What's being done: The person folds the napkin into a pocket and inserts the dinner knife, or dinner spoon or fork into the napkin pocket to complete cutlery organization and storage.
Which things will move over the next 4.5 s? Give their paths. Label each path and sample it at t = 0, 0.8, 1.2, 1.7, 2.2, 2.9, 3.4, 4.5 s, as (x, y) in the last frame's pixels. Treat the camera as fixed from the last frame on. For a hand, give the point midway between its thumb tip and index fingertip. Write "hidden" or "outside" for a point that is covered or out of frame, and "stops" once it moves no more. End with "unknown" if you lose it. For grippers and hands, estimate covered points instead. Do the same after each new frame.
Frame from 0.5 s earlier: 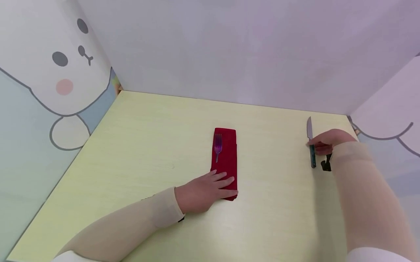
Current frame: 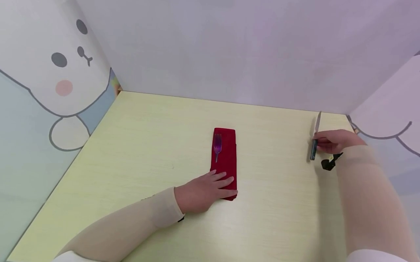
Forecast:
knife with teal handle: (308, 139) (305, 135) (277, 131) (254, 129) (241, 121) (234, 127) (233, 136) (232, 139)

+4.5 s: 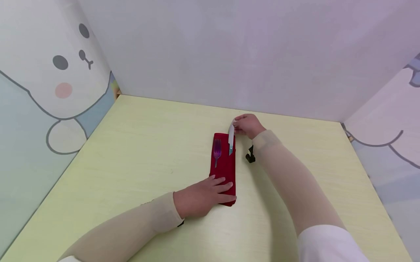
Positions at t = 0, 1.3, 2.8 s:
left hand: (223, 206) (227, 201) (209, 196)
right hand: (234, 122) (232, 138) (227, 189)

